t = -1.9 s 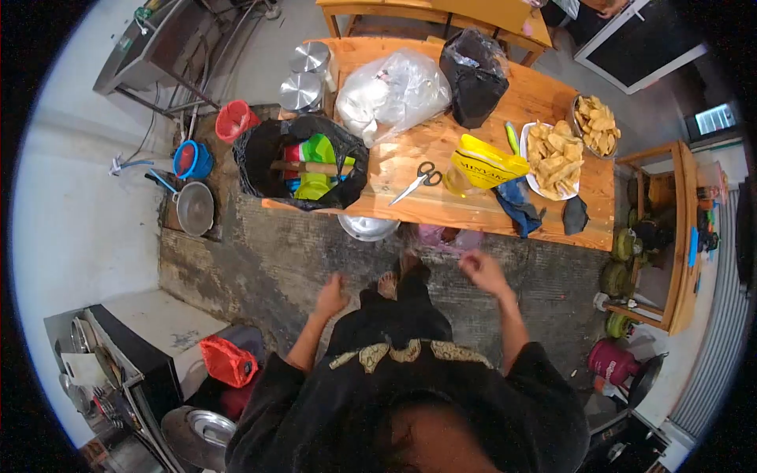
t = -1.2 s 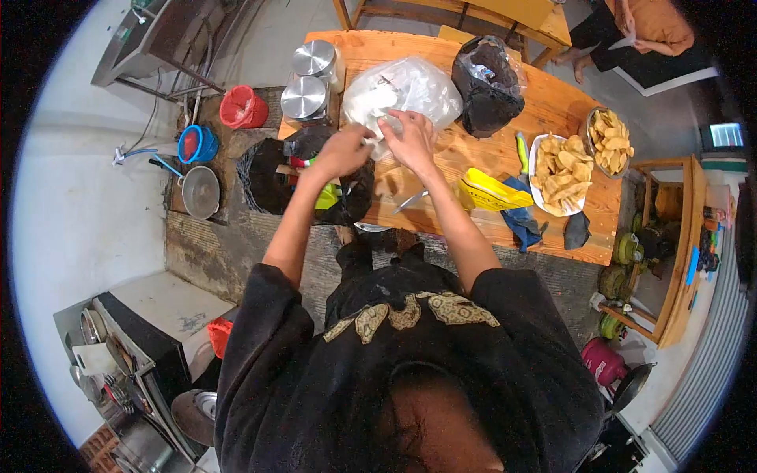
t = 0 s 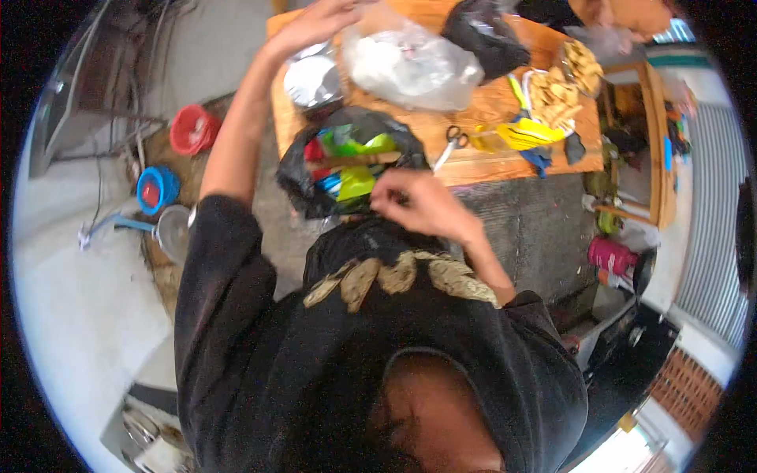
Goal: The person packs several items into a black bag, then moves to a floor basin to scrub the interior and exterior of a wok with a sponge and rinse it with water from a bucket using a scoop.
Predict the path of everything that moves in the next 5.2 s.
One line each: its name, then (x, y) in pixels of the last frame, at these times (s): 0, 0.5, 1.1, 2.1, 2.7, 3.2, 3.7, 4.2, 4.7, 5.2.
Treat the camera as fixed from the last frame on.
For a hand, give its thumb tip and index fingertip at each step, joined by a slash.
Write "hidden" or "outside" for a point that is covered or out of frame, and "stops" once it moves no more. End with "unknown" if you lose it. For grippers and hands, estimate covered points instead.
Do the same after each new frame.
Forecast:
large black plastic bag with utensils: (350, 163) (350, 163) (360, 164) (361, 156) (359, 158) (400, 169) (572, 296) (637, 252) (679, 214) (694, 170)
small black bag with clear plastic inside: (485, 38) (485, 40) (471, 44) (492, 77) (505, 72) (505, 72) (505, 72) hidden hidden hidden
wooden rolling pin: (352, 160) (352, 160) (361, 160) (356, 161) (317, 166) (493, 208) (590, 242) (633, 261) (680, 219) (695, 180)
left hand: (357, 15)/(371, 0) (268, 103)/(266, 78) (318, 189)/(296, 179) (318, 215)/(296, 170) (319, 217)/(303, 177) (345, 211)/(328, 180) (627, 302)/(623, 269) (668, 244)/(666, 224) (700, 209)/(697, 200) (711, 166)/(707, 157)
right hand: (389, 198)/(388, 186) (524, 65)/(533, 32) (484, 41)/(485, 18) (506, 94)/(507, 56) (348, 183)/(332, 174) (455, 260)/(439, 219) (586, 309)/(590, 295) (636, 286)/(638, 280) (660, 251)/(658, 252) (673, 166)/(677, 166)

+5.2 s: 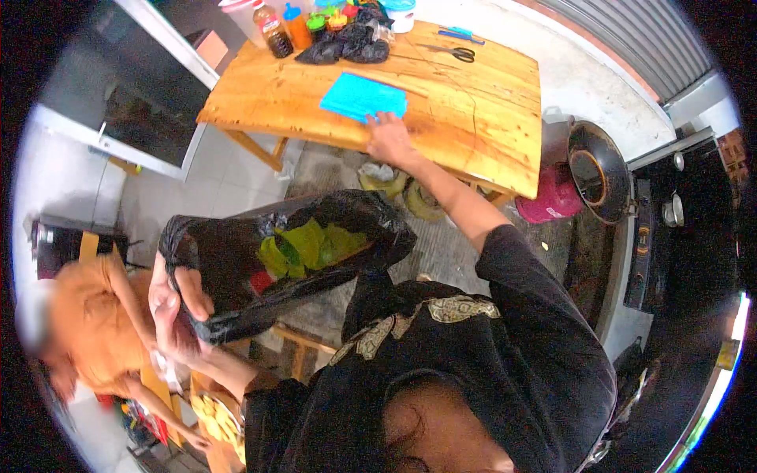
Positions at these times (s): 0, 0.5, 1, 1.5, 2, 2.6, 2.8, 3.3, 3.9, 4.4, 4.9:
large black plastic bag with utensils: (284, 260) (247, 72) (285, 28) (337, 90) (285, 51) (300, 55) (304, 52) (303, 47) (291, 43) (302, 28) (316, 193)
blue plastic sheet: (363, 98) (365, 95) (427, 66) (271, 21) (290, 79) (305, 80) (304, 48) (303, 44) (283, 41) (305, 28) (297, 201)
wooden rolling pin: (313, 281) (257, 92) (268, 64) (315, 52) (357, 45) (357, 45) (357, 45) outside (293, 64) (289, 18) (327, 105)
left hand: (170, 291)/(174, 238) (159, 82)/(191, 60) (233, 11)/(252, 8) (247, 47)/(258, 49) (257, 43)/(265, 37) (259, 47)/(266, 39) (262, 46)/(270, 37) (264, 39)/(273, 32) (260, 36)/(271, 26) (241, 35)/(244, 33) (266, 246)/(222, 241)
right hand: (369, 146)/(372, 118) (351, 109)/(348, 93) (436, 48)/(433, 50) (296, 12)/(294, 9) (302, 64)/(295, 62) (321, 93)/(320, 83) (369, 48)/(371, 49) (354, 5)/(364, 1) (315, 87)/(315, 71) (371, 37)/(373, 31) (360, 93)/(352, 87)

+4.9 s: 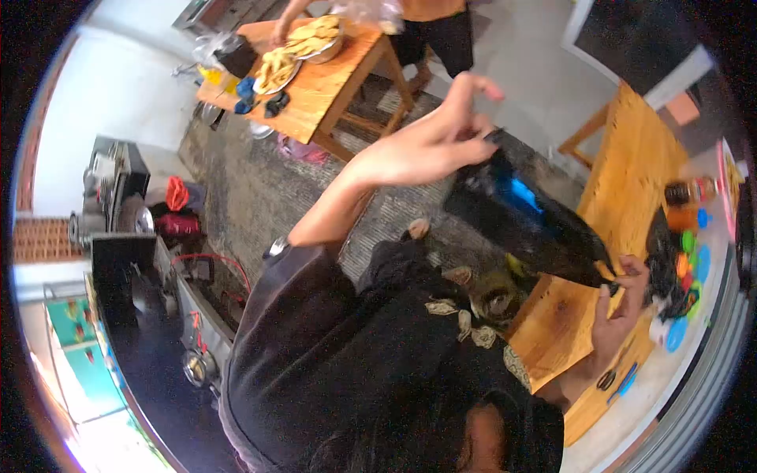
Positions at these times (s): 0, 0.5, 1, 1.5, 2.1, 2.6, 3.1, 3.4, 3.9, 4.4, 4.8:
large black plastic bag with utensils: (526, 219) (267, 191) (182, 205) (160, 175) (166, 118) (189, 90) (201, 86) (199, 84) (201, 83) (202, 81) (201, 76)
blue plastic sheet: (524, 195) (187, 187) (145, 189) (137, 153) (144, 103) (169, 78) (184, 77) (179, 74) (171, 71) stops
wooden rolling pin: (603, 271) (182, 185) (151, 185) (137, 150) (146, 102) (170, 79) (169, 76) (169, 75) (168, 73) (166, 74) hidden
blue cloth: (245, 95) (245, 95) (245, 95) (246, 94) (204, 107) (214, 74) stops
dark grey cloth: (276, 105) (276, 105) (276, 105) (276, 105) (276, 105) (276, 105) (279, 104) (246, 114) (213, 79) stops
left hand: (486, 156)/(499, 106) (174, 199)/(168, 181) (127, 197)/(123, 194) (114, 162)/(113, 164) (127, 106)/(130, 103) (148, 77)/(155, 71) (167, 65)/(172, 61) (169, 64)/(173, 59) (167, 67)/(171, 58) (163, 68)/(167, 57) (159, 67)/(165, 57)
right hand: (605, 286)/(613, 280) (408, 256)/(419, 255) (256, 150)/(263, 145) (232, 98)/(235, 80) (193, 100)/(196, 93) (215, 105)/(220, 102) (265, 105)/(274, 106) (234, 112)/(237, 118) (196, 87)/(202, 84) (179, 71)/(182, 65) (181, 62)/(181, 58)

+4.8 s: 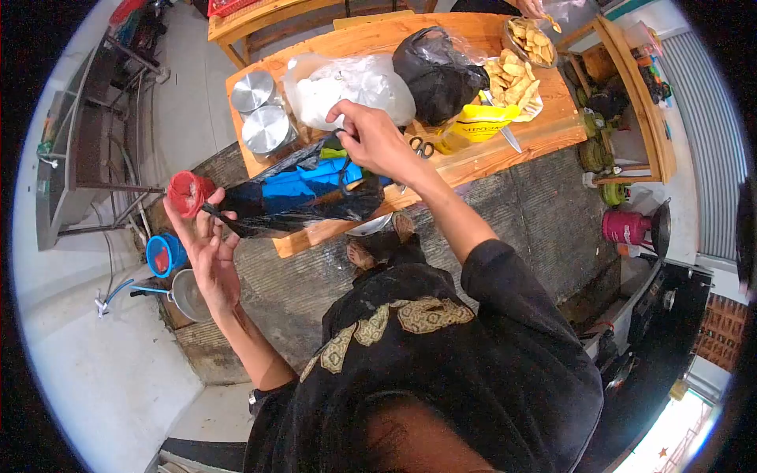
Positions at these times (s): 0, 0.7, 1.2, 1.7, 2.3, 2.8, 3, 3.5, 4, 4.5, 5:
large black plastic bag with utensils: (302, 189) (301, 210) (284, 219) (284, 219) (309, 200) (324, 176) (328, 172) (320, 191) (321, 177) (320, 180) (322, 189)
small black bag with clear plastic inside: (438, 73) (438, 73) (434, 74) (434, 74) (421, 80) stops
blue plastic sheet: (307, 183) hidden hidden hidden (300, 196) (279, 218) (282, 215) (260, 230) (295, 194) (323, 178) (327, 193)
yellow cooking oil pouch: (475, 125) (475, 125) (475, 125) (475, 125) (475, 125) (462, 144) (460, 148) (281, 171) (304, 130) (328, 132) (327, 139)
left hand: (220, 234)/(176, 194) (251, 204)/(216, 183) (426, 62)/(449, 30) (426, 68)/(420, 65) (269, 216)/(248, 211) (251, 236)/(230, 207) (252, 232)/(234, 199) (250, 239)/(224, 210) (316, 200)/(314, 190) (310, 176)/(307, 167) (301, 208)/(302, 182)
right hand: (347, 131)/(340, 118) (483, 85)/(482, 47) (460, 80)/(450, 60) (474, 63)/(465, 44) (483, 127)/(474, 107) (485, 139)/(486, 123) (504, 145)/(499, 118) (291, 167)/(292, 157) (316, 131)/(324, 120) (334, 138)/(345, 129) (336, 140)/(345, 140)

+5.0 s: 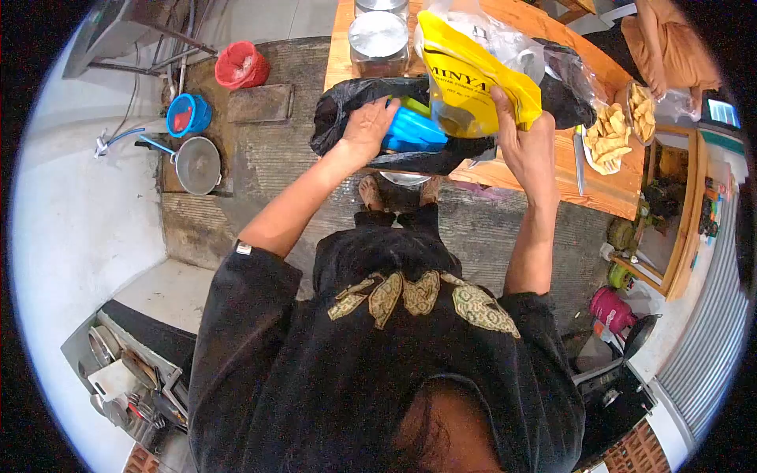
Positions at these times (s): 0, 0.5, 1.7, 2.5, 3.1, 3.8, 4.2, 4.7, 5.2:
large black plastic bag with utensils: (390, 122) (377, 128) (373, 129) (370, 130) (386, 125) (391, 127) stops
blue plastic sheet: (414, 130) (402, 130) (366, 138) hidden hidden hidden (394, 127) hidden hidden
wooden rolling pin: hidden (409, 155) (365, 131) hidden hidden hidden hidden hidden hidden
yellow cooking oil pouch: (473, 83) (464, 98) (430, 129) (421, 120) (408, 136) (356, 140) (376, 153) (362, 158) (357, 160)
left hand: (378, 130)/(396, 105) (377, 148)/(383, 139) (377, 196)/(365, 161) (371, 180)/(374, 160) (361, 177)/(370, 160) (343, 186)/(346, 179) (340, 189)/(345, 179) (325, 173)/(321, 152) (339, 156)/(342, 140)
right hand: (494, 93)/(492, 97) (486, 104)/(482, 108) (448, 131)/(439, 136) (441, 122)/(432, 123) (432, 126)/(419, 130) (372, 143)/(370, 141) (391, 160)/(383, 135) (383, 164)/(377, 148) (369, 180)/(367, 148)

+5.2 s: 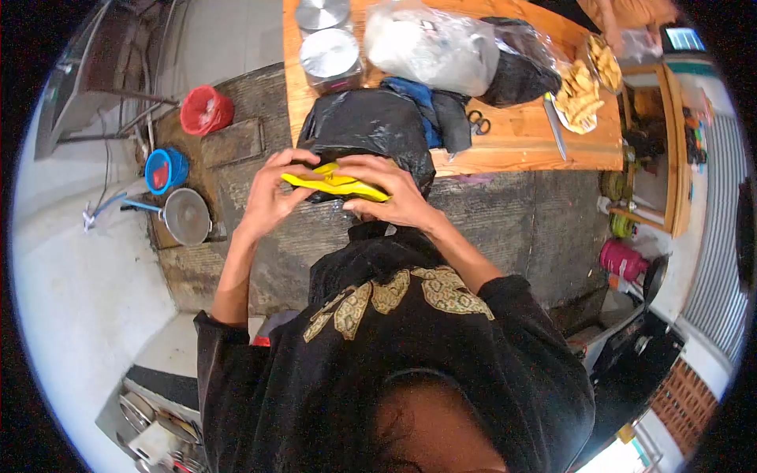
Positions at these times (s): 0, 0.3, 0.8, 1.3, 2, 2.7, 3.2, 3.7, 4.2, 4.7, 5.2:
large black plastic bag with utensils: (364, 140) (366, 142) (366, 142) (363, 136) (368, 143) (365, 139) (358, 138) (376, 136) (393, 115) stops
clear plastic bag with white contents: (431, 50) (431, 50) (431, 50) (431, 50) (431, 50) (431, 50) (431, 50) (431, 50) (430, 46) (408, 49) (403, 61)
blue plastic sheet: hidden hidden hidden (427, 165) hidden hidden hidden (374, 132) (405, 126) (405, 126) hidden
yellow cooking oil pouch: (335, 184) (333, 167) (349, 166) (329, 176) (359, 172) (363, 164) (368, 144) (434, 84) (608, 151) outside (486, 15)
left hand: (316, 186)/(315, 170) (301, 175)/(304, 168) (297, 150)/(306, 151) (313, 156)/(315, 156) (340, 167)/(327, 158) (305, 197)/(323, 174) (305, 164)/(287, 165) (309, 131)/(316, 110) (417, 73)/(420, 65) (439, 85)/(426, 89) (450, 108)/(446, 95)
right hand: (350, 203)/(341, 172) (365, 188)/(357, 180) (391, 156)/(381, 152) (360, 189)/(366, 179) (386, 189)/(407, 176) (386, 178)/(392, 176) (408, 148)/(402, 133) (487, 116)/(484, 93) (653, 181)/(653, 163) (643, 28)/(640, 16) (521, 13)/(516, 0)

